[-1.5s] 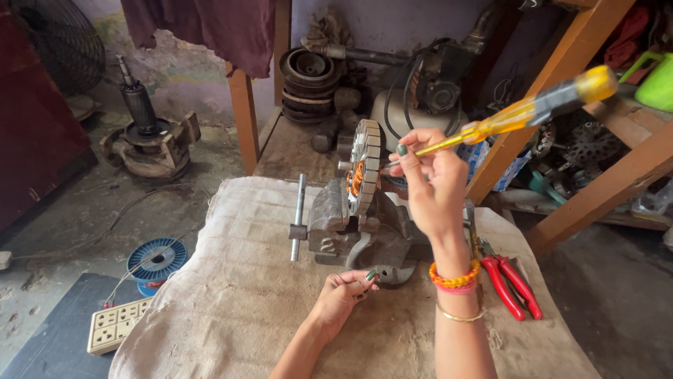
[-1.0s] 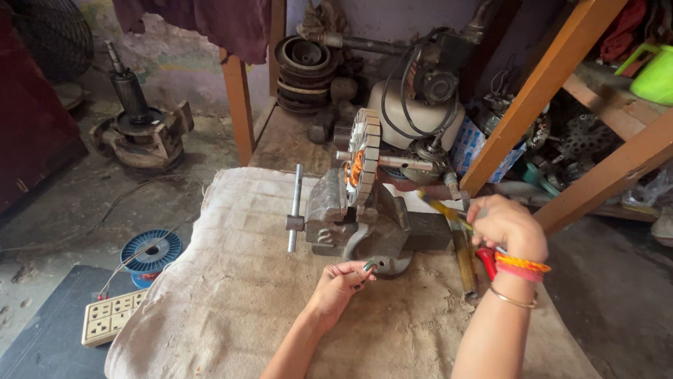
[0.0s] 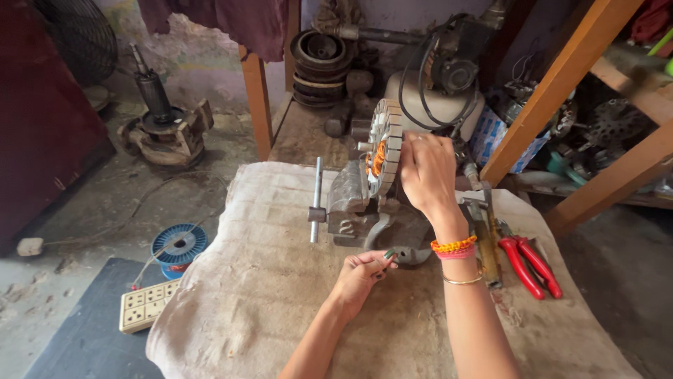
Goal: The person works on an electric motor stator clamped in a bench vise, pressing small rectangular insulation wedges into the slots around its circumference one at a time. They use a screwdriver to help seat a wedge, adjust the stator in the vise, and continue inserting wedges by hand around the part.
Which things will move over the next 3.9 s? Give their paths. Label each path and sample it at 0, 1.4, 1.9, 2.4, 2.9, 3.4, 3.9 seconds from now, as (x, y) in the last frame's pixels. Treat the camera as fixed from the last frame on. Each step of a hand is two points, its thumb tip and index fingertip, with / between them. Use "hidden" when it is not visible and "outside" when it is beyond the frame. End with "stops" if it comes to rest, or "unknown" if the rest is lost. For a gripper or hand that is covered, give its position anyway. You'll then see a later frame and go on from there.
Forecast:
left hand: (389, 258)/(395, 259) (376, 138)/(368, 143) (378, 145)/(365, 141) (374, 144)/(366, 143) (374, 142)/(366, 145) (368, 137)/(367, 144) (370, 130)/(369, 137)
right hand: (404, 136)/(400, 136) (402, 142)/(393, 144) (398, 145)/(392, 147) (400, 146)/(394, 141) (406, 139)/(395, 147) (418, 135)/(400, 133) (408, 136)/(397, 135)

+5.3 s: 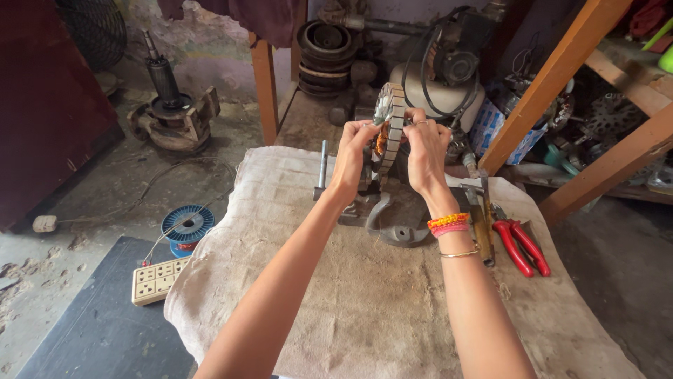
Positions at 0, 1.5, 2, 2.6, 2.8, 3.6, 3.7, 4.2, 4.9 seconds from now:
left hand: (373, 127)/(373, 126) (370, 126)/(369, 124) (375, 133)/(362, 120) (384, 132)/(349, 135) (371, 127)/(363, 132) (382, 121)/(378, 123) stops

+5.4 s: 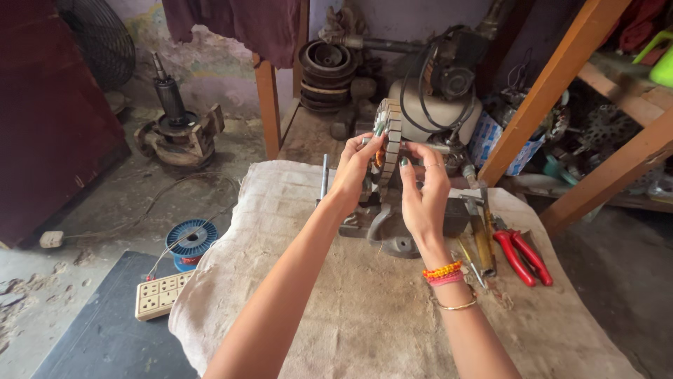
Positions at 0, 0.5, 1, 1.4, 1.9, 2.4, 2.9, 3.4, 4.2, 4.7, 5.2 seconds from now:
motor stator with shaft and copper winding: (386, 143) (386, 143) (386, 143) (385, 145) (383, 150) (379, 155) (390, 161) stops
steel bench vise handle: (324, 191) (324, 191) (324, 191) (324, 191) (322, 194) (321, 198) (327, 199) (325, 199) (330, 212) (323, 223) (322, 216)
left hand: (378, 136)/(376, 137) (378, 138)/(374, 136) (380, 139)/(375, 138) (324, 156)/(316, 153) (328, 178)/(323, 193) (322, 183)/(323, 197) (333, 190)/(335, 202) (328, 164)/(328, 171) (335, 175)/(331, 180) (334, 179)/(333, 192) (321, 236)/(326, 239)
right hand: (405, 166)/(407, 148) (405, 161)/(404, 153) (405, 142)/(404, 145) (404, 145)/(401, 146) (397, 154)/(400, 147) (393, 157)/(394, 153) (415, 161)/(411, 158) (413, 164)/(408, 159) (414, 158)/(415, 176) (414, 156)/(413, 171) (411, 156)/(411, 165)

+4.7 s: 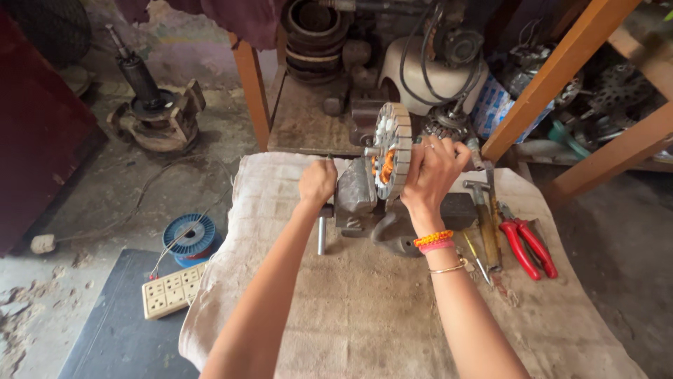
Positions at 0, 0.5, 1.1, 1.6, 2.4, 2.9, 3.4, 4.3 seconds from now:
left hand: (329, 155)/(330, 167) (321, 219)/(326, 220) (320, 205)/(320, 220) (322, 197)/(323, 215) (313, 194)/(323, 213) (332, 199)/(333, 206) (321, 192)/(329, 204) (321, 185)/(313, 195)

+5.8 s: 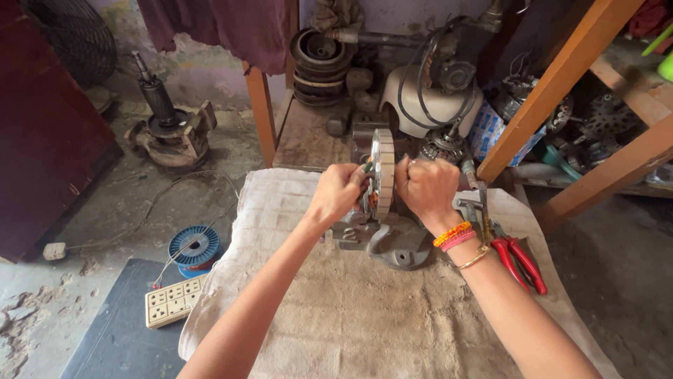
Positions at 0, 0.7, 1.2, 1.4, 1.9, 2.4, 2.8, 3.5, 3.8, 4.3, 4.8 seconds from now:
steel bench vise handle: hidden (321, 231) (321, 231) (321, 231) (321, 231) (321, 231) (323, 219) (323, 219) (321, 218) (325, 212) (326, 210)
left hand: (363, 166)/(364, 183) (360, 167)/(361, 181) (361, 164)/(362, 179) (360, 163)/(362, 177) (359, 160)/(359, 178) (307, 203)/(308, 214) (325, 196)/(324, 205) (327, 201)/(319, 206) (326, 184)/(318, 194) (324, 181)/(321, 192) (325, 182)/(322, 190)

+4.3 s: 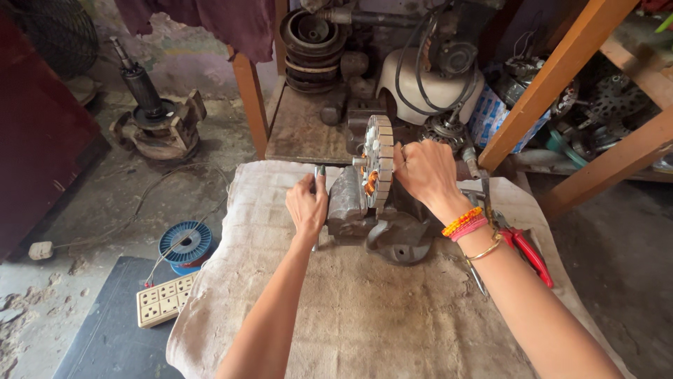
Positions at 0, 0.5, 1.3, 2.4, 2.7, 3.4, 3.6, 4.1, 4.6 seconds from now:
steel bench vise handle: (318, 207) (318, 206) hidden hidden hidden (309, 235) (313, 229) (308, 223) (315, 230)
left hand: (319, 172)/(316, 183) (320, 173)/(317, 181) (317, 181)/(311, 178) (313, 191)/(306, 197) (327, 222)/(312, 221) (320, 239)/(314, 234) (323, 243)/(315, 236) (317, 220)/(317, 228) (322, 227)/(319, 239)
right hand: (393, 145)/(411, 166) (400, 137)/(415, 166) (293, 175)/(303, 154) (299, 156)/(305, 161) (294, 171)/(303, 165) (309, 172)/(312, 164) (319, 168)/(317, 170) (315, 176)/(315, 177) (313, 180)/(315, 184)

